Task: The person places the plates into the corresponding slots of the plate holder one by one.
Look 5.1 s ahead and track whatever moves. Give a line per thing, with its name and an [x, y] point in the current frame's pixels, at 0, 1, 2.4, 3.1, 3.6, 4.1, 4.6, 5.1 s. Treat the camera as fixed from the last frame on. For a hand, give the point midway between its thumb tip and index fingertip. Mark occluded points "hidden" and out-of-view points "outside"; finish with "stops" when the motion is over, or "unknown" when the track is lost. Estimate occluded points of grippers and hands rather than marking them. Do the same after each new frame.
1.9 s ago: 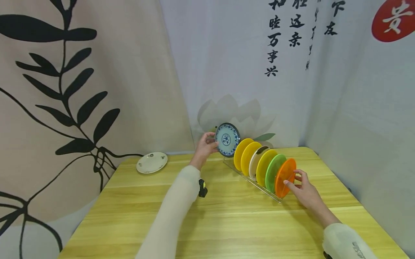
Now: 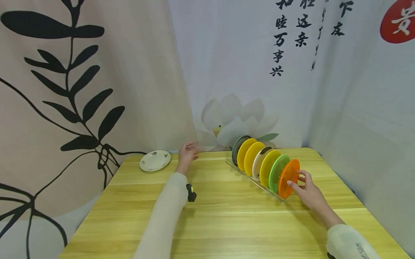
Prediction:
left hand: [192, 145] [138, 160] [143, 170] stops

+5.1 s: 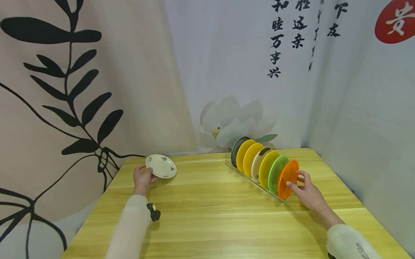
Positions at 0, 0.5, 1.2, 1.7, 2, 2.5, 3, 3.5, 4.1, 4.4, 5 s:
white plate with small motifs: [161, 166] [163, 162] [177, 157] [183, 154] [189, 152] [198, 147] [207, 144] [214, 140] [223, 139] [226, 140] [230, 142]
left hand: [145, 167] [147, 163] [161, 157] [167, 154] [172, 151] [182, 146] [191, 143] [199, 140] [209, 139] [212, 140] [218, 143]

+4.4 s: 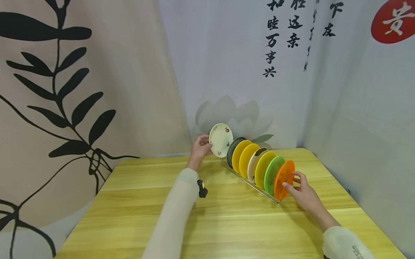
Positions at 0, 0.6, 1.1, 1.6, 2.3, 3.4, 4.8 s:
blue patterned plate: [233, 147] [233, 147] [233, 147] [233, 147] [233, 147] [233, 141] [236, 139]
white plate with small motifs: [221, 140] [225, 143] [227, 144] [227, 144] [227, 144] [229, 138] [233, 135]
left hand: [207, 140] [213, 143] [214, 146] [218, 148] [227, 157] [224, 157] [241, 176]
right hand: [284, 178] [284, 178] [284, 178] [284, 176] [285, 174] [274, 187] [273, 172]

